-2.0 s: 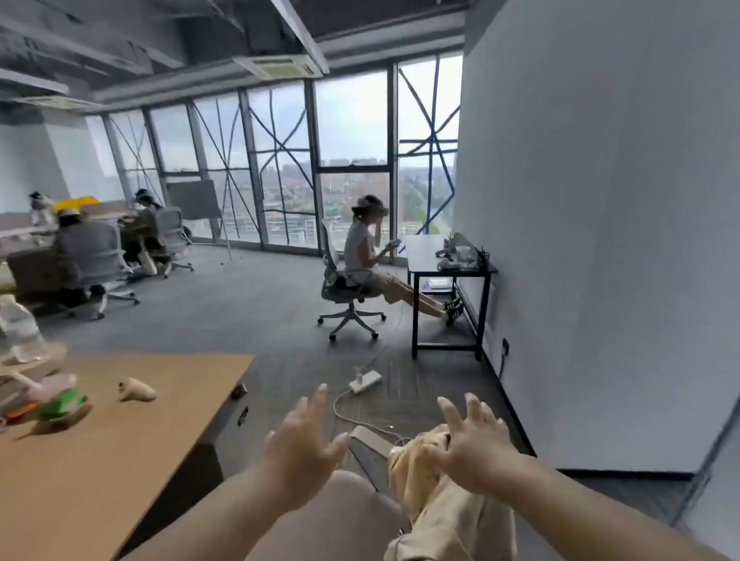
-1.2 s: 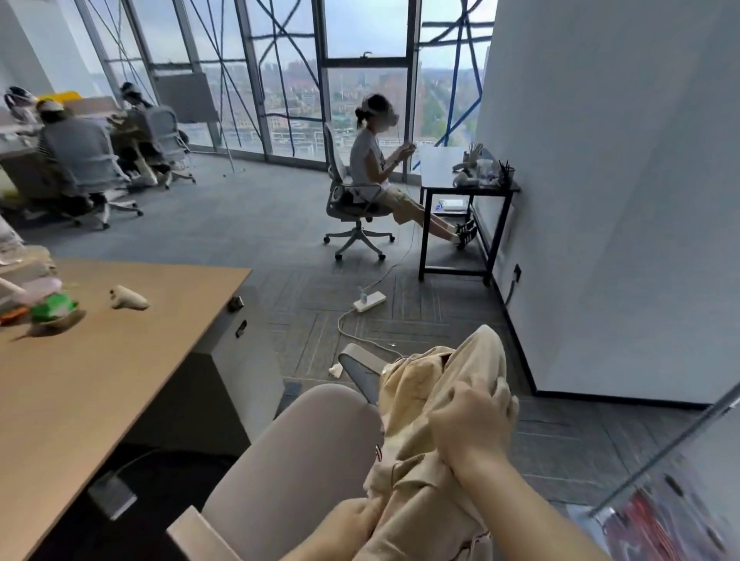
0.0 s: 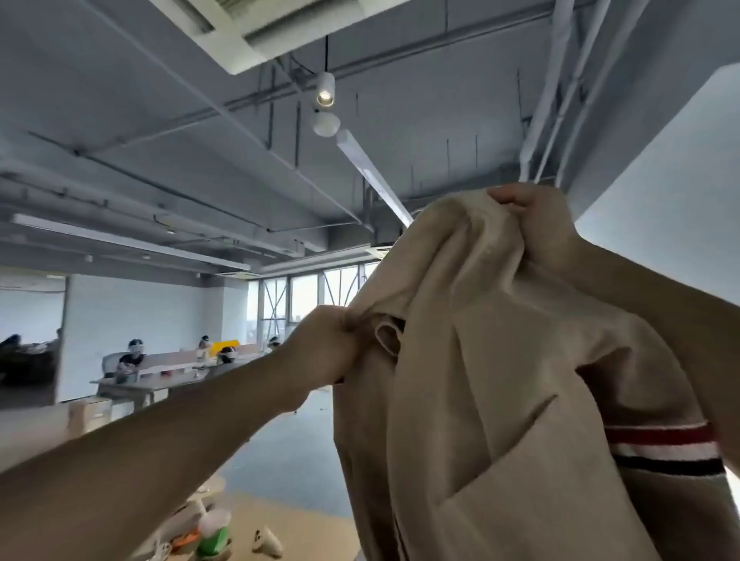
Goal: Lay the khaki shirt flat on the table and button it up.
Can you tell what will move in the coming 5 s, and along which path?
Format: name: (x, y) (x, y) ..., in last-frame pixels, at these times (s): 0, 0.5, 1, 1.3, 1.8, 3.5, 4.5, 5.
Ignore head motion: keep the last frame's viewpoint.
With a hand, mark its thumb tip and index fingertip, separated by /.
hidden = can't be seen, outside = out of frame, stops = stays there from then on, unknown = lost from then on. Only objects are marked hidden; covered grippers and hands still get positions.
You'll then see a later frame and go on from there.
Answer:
khaki shirt: (491, 405) (175, 489) (41, 549) outside (149, 553) outside outside outside
left hand: (368, 336)/(374, 353) (265, 265)/(258, 262) (148, 282)/(148, 285) (154, 309)/(161, 319) (149, 357)/(134, 364) (79, 351)/outside outside outside
right hand: (477, 195)/(487, 207) (240, 292)/(257, 307) (156, 346)/(176, 351) (131, 320)/(162, 341) (211, 309)/(182, 362) (308, 326)/(313, 340) (266, 486)/(271, 490) (169, 466)/(167, 463)

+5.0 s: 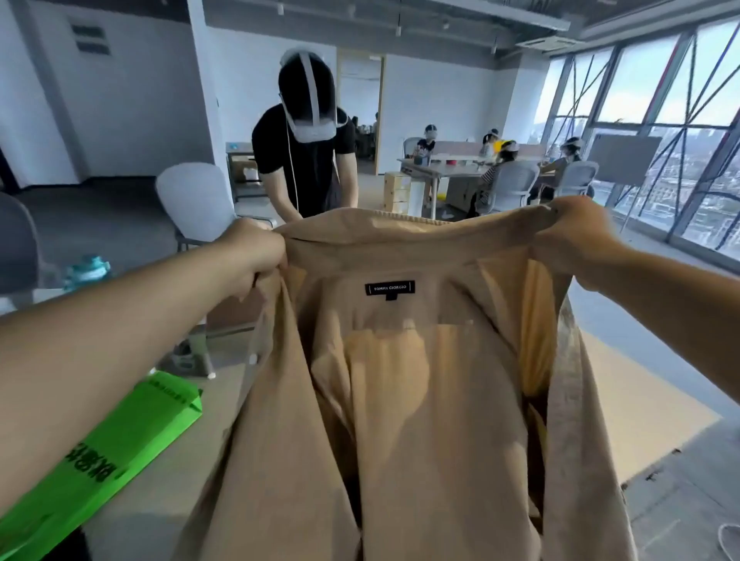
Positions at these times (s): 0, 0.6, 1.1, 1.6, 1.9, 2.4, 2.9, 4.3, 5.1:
khaki shirt: (410, 416) (386, 404) (382, 429) (394, 472) (412, 503) (407, 486) (390, 425) (393, 402) (402, 392)
left hand: (272, 259)/(282, 253) (364, 331)/(362, 335) (313, 414)/(296, 398) (330, 452)/(329, 448) (438, 552)/(456, 552) (363, 462)/(377, 458) (369, 366)/(382, 354) (378, 369)/(373, 366) (396, 342)/(397, 351)
right hand: (542, 242)/(536, 236) (390, 340)/(403, 325) (435, 441)/(446, 433) (462, 506)/(468, 494) outside (466, 553)/(457, 542) (412, 381)/(430, 376) (396, 395)/(384, 393) (414, 341)/(412, 336)

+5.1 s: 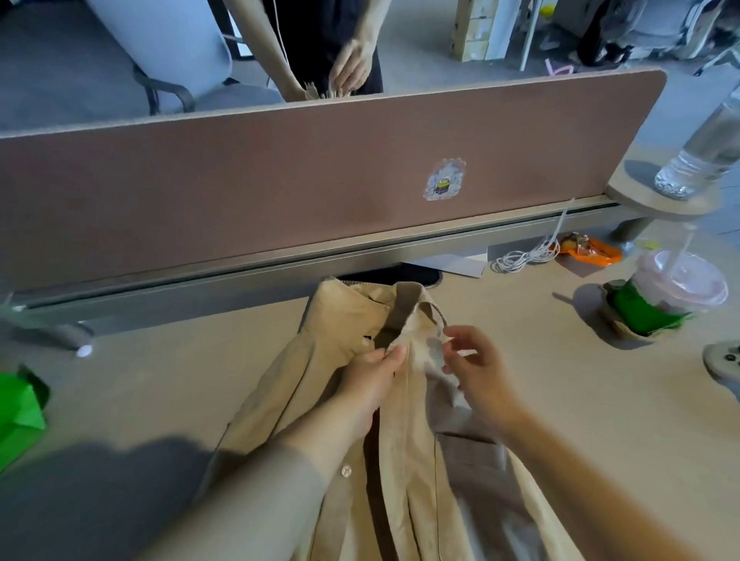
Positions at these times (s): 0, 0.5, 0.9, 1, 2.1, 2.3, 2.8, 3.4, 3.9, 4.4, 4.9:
khaki shirt: (393, 463) (381, 421) (379, 445) (375, 451) (366, 484) (365, 479) (369, 456) (378, 440) (373, 455) (374, 498) (378, 474)
left hand: (403, 341)/(406, 350) (397, 344)/(401, 357) (390, 391)/(380, 355) (384, 386)/(378, 363) (366, 402)/(356, 398) (365, 406)/(356, 399) (365, 380)/(363, 363) (386, 332)/(393, 346) (382, 336)/(385, 338) (398, 441)/(383, 427) (363, 361)/(374, 341)
right hand: (441, 347)/(438, 333) (401, 280)/(403, 287) (421, 271)/(432, 267) (414, 298)/(415, 295) (409, 400)/(403, 357) (401, 380)/(401, 337) (401, 377)/(413, 318) (429, 374)/(431, 352) (431, 371)/(429, 353) (429, 372)/(423, 356) (412, 369)/(421, 332)

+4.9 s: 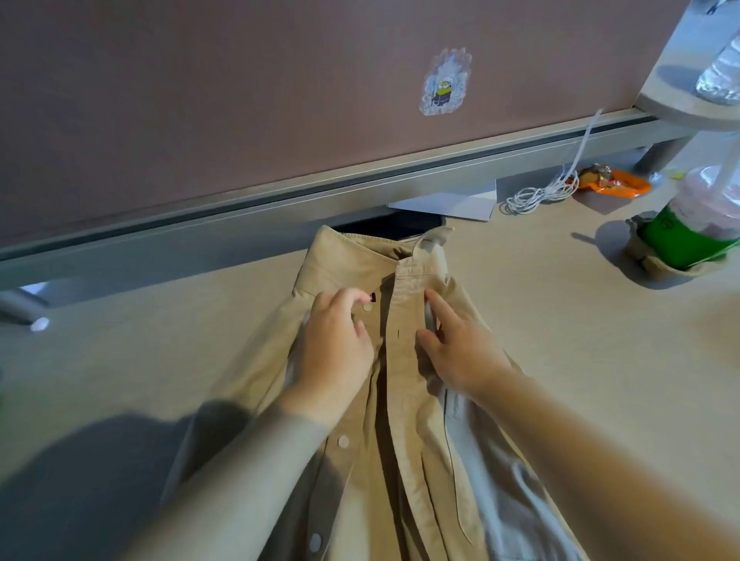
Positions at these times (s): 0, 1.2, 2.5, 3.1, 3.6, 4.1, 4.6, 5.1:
khaki shirt: (382, 440) (375, 416) (379, 425) (374, 415) (375, 407) (375, 394) stops
left hand: (358, 314)/(370, 290) (391, 304)/(363, 299) (370, 346)/(366, 343) (380, 324)/(369, 338) (381, 323)/(379, 333) (379, 334)/(381, 331) (382, 321)/(383, 324) (378, 327)/(383, 326)
right hand: (416, 321)/(424, 281) (426, 324)/(428, 291) (376, 361)/(395, 329) (388, 324)/(400, 338) (393, 325)/(386, 332) (395, 322)/(376, 333) (386, 325)/(374, 342) (379, 329)/(378, 338)

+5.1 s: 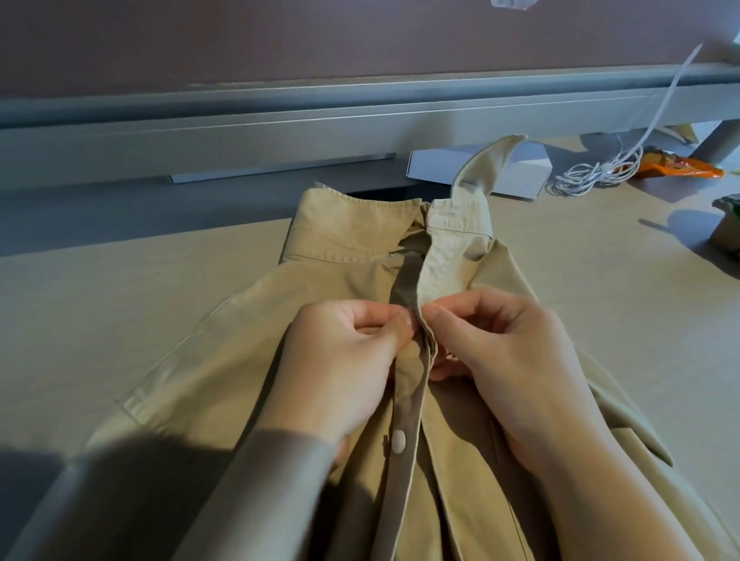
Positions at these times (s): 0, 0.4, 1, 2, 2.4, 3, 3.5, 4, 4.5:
khaki shirt: (405, 428) (404, 411) (406, 436) outside outside outside outside (406, 559) outside
left hand: (411, 314)/(418, 312) (420, 299)/(429, 316) (424, 286)/(435, 320) (403, 466)/(400, 466) (479, 463)/(467, 517) (459, 497)/(463, 475) (435, 445)/(439, 459) (421, 453)/(458, 456) (431, 470)/(441, 416)
right hand: (419, 311)/(415, 325) (423, 313)/(417, 322) (433, 295)/(423, 310) (441, 440)/(433, 451) (528, 441)/(459, 415) (472, 474)/(438, 477) (488, 471)/(443, 483) (427, 481)/(428, 475) (431, 482)/(427, 478)

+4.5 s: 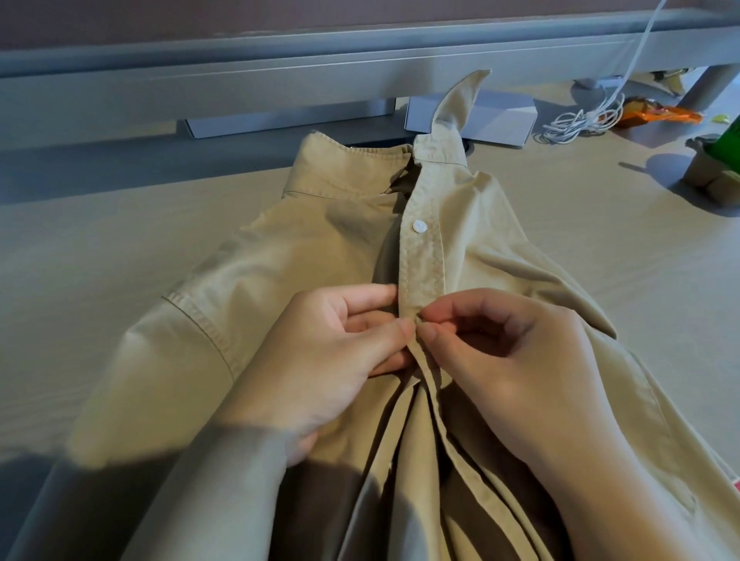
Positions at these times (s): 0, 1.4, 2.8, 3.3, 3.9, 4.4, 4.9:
khaki shirt: (399, 387) (408, 390) (406, 394) (402, 409) outside hidden outside
left hand: (418, 327)/(428, 292) (422, 324)/(384, 283) (426, 324)/(381, 290) (425, 325)/(383, 321) unknown
right hand: (418, 327)/(413, 317) (457, 311)/(435, 312) (427, 308)/(432, 320) (444, 299)/(441, 324) outside unknown

